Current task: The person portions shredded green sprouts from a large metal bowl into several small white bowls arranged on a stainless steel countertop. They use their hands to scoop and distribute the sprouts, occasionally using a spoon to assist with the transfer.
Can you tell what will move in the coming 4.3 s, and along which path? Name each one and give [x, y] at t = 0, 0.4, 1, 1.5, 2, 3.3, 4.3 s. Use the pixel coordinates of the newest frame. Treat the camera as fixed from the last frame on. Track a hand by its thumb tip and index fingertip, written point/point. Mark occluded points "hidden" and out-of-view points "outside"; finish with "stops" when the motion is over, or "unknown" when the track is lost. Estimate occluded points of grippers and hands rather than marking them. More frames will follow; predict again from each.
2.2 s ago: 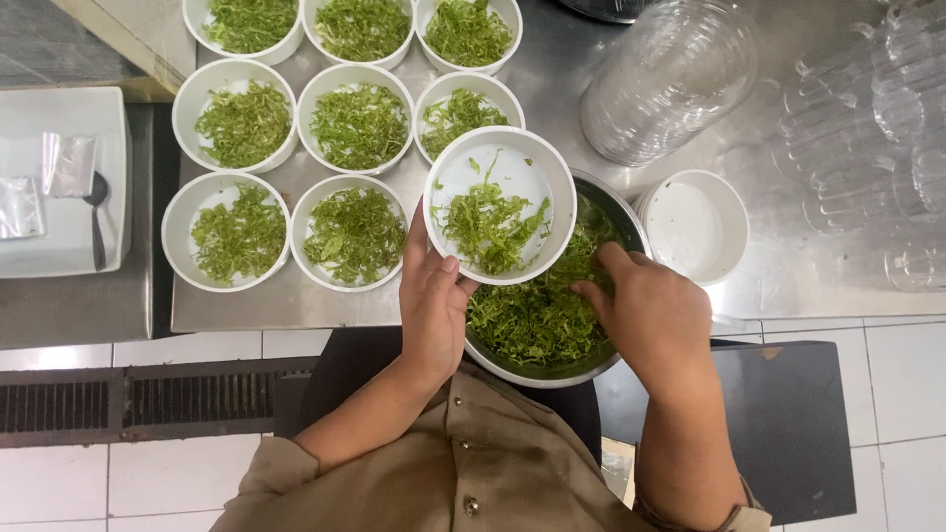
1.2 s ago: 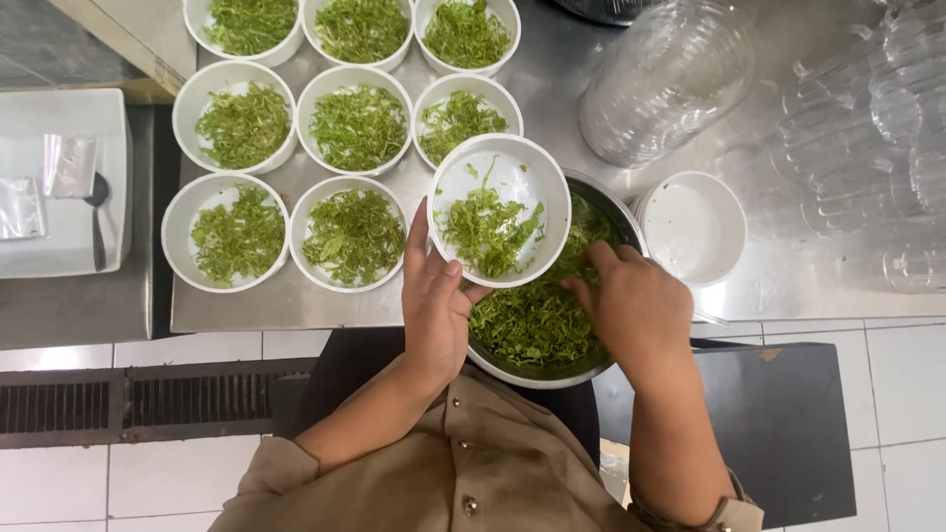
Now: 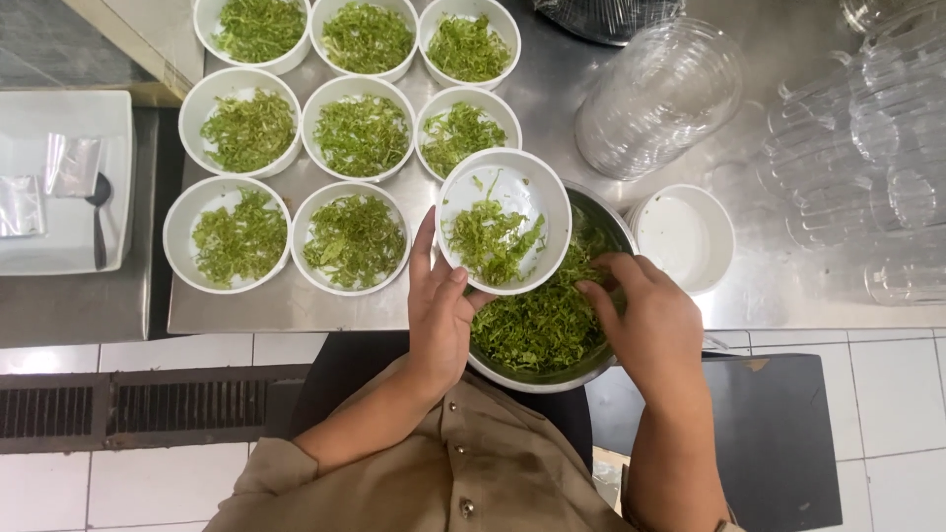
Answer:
small white bowl of sprouts: [504, 222] [511, 226] [549, 272] stops
clear plastic spoon: hidden [675, 308] [627, 269] [609, 293] [610, 299] [598, 297] [623, 290]
left hand: [460, 272]/[430, 217] [464, 273]/[438, 216] [486, 279]/[495, 227] [488, 284]/[495, 226] stops
right hand: [585, 287]/[599, 272] [621, 291]/[634, 277] [589, 284]/[591, 239] [625, 310]/[573, 271] [638, 319]/[574, 280] [620, 307]/[564, 280] [633, 313]/[590, 273]

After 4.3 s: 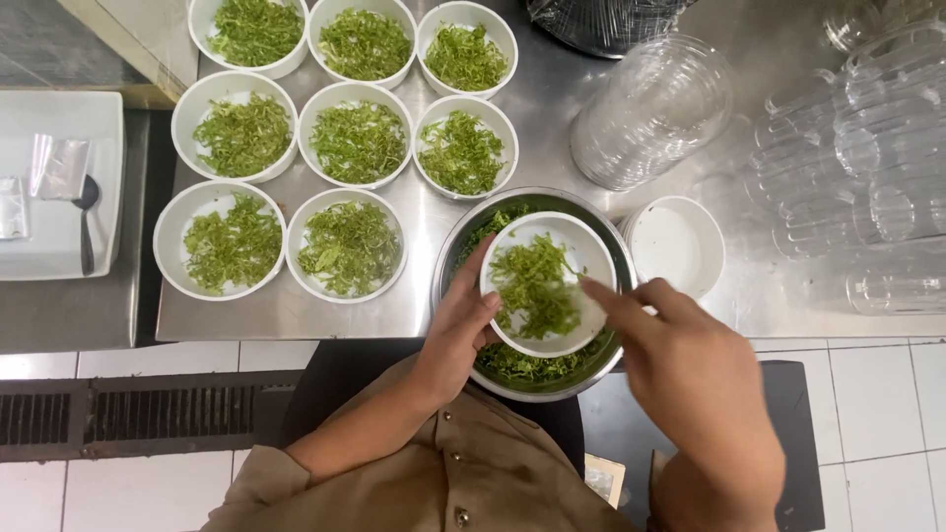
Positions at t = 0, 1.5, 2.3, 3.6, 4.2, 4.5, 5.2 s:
small white bowl of sprouts: [548, 284] [513, 256] [508, 249] [544, 274] [543, 276] [540, 273] [547, 278]
clear plastic spoon: [621, 300] [605, 337] hidden [693, 291] [633, 276] [616, 274] [615, 290]
left hand: [495, 294]/[492, 236] [459, 272]/[440, 221] [456, 275]/[437, 221] [499, 297]/[481, 236] [492, 296]/[484, 240] [495, 303]/[477, 238] [508, 314]/[483, 248]
right hand: [630, 323]/[588, 283] [539, 335]/[568, 322] [589, 313]/[599, 301] [654, 279]/[665, 274] [615, 288]/[613, 253] [604, 293]/[600, 248] [607, 314]/[590, 264]

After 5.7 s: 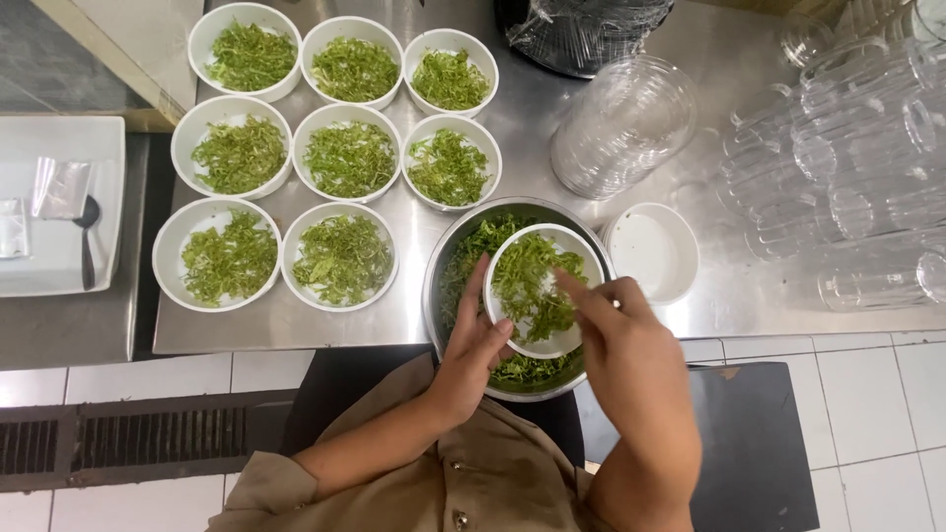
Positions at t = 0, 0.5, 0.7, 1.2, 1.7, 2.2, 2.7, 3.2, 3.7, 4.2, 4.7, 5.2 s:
clear plastic spoon: [594, 293] [581, 309] [595, 329] [595, 291] [577, 302] [602, 288] [602, 294] [612, 321] [611, 304] [594, 327] [583, 304] [572, 300]
left hand: [505, 320]/[484, 257] [506, 319]/[484, 260] [500, 315]/[476, 256] [504, 317]/[483, 257] [501, 316]/[481, 258] [502, 322]/[474, 258] [493, 316]/[468, 255] stops
right hand: [590, 314]/[562, 274] [577, 328]/[547, 293] [592, 351]/[553, 313] [596, 312]/[570, 274] [583, 322]/[544, 285] [604, 309]/[584, 270] [601, 316]/[571, 279] [628, 343]/[578, 309] [654, 321]/[590, 296] [622, 347]/[561, 318] [584, 318]/[543, 294] [572, 323]/[534, 287]

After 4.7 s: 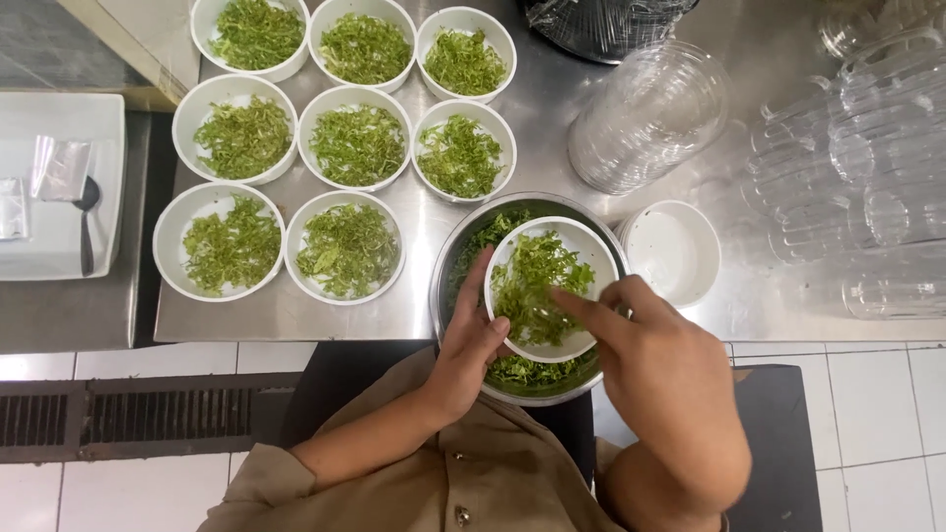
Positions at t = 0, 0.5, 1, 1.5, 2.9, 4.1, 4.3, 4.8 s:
small white bowl of sprouts: [551, 290] [548, 284] [548, 282] [499, 253] [500, 254] [503, 255] [506, 256] [516, 260]
clear plastic spoon: [599, 307] [587, 303] [585, 323] [618, 322] [613, 333] [618, 308] [625, 314] [656, 285]
left hand: [504, 318]/[487, 253] [500, 313]/[485, 248] [503, 314]/[483, 247] [463, 298]/[431, 237] [460, 294]/[427, 235] [463, 295]/[429, 235] [468, 292]/[460, 237] [479, 298]/[449, 233]
right hand: [599, 322]/[557, 295] [586, 327]/[547, 288] [586, 347]/[553, 308] [619, 339]/[593, 296] [552, 317]/[570, 307] [590, 306]/[601, 296] [596, 308]/[607, 296] [625, 286]/[633, 271]

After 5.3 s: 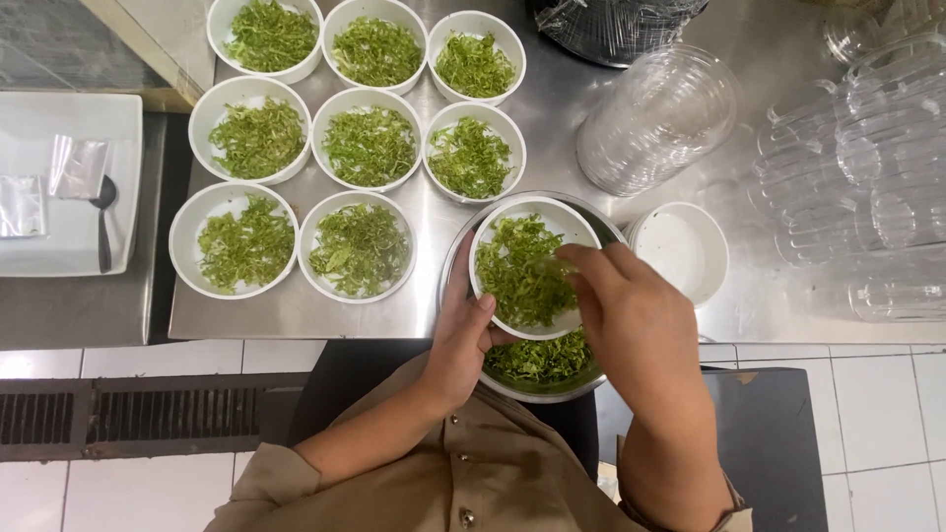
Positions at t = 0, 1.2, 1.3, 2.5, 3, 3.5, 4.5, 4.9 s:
clear plastic spoon: hidden [596, 258] [596, 271] [606, 288] [608, 286] [646, 277] [633, 268] [629, 287]
right hand: [577, 281]/[562, 255] [618, 282]/[571, 252] [614, 291]/[570, 259] [608, 303]/[566, 270] [606, 302]/[572, 275] [644, 295]/[633, 257] [633, 289]/[601, 253] [627, 309]/[592, 279]

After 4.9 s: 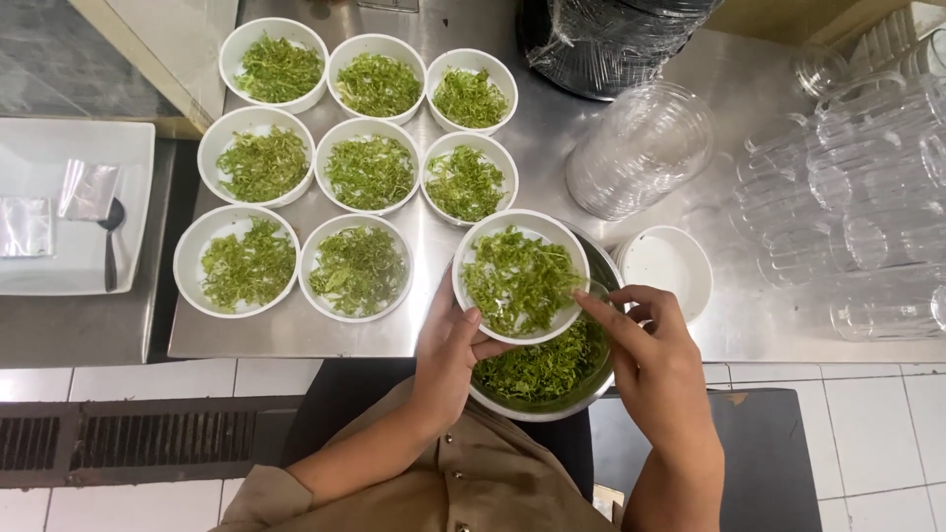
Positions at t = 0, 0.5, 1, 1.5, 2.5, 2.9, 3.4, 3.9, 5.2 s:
small white bowl of sprouts: [520, 276] [521, 276] [499, 267] [458, 256] [526, 274] [565, 269] [508, 253] [473, 286] [468, 274]
clear plastic spoon: [613, 304] [638, 327] [633, 319] [589, 367] [662, 352] stops
large metal bowl of sprouts: [532, 318] [532, 318] [532, 318] [532, 318] [574, 324] [601, 321] [613, 320] stops
stack of empty white bowls: [664, 276] [664, 276] [664, 276] [664, 276] [707, 285] [719, 280] stops
left hand: [478, 311]/[463, 258] [480, 312]/[462, 257] [460, 312]/[439, 259] [417, 299]/[392, 256] [481, 297]/[464, 257] [518, 288]/[501, 244] [471, 286]/[447, 250] [451, 325]/[447, 299] [438, 328]/[440, 309]
right hand: [617, 329]/[582, 300] [643, 345]/[632, 312] [644, 335]/[652, 294] [602, 334]/[606, 299] [720, 314]/[744, 307] [747, 314]/[749, 314] [749, 323]/[743, 314] [746, 332]/[738, 329] [741, 336]/[736, 335]

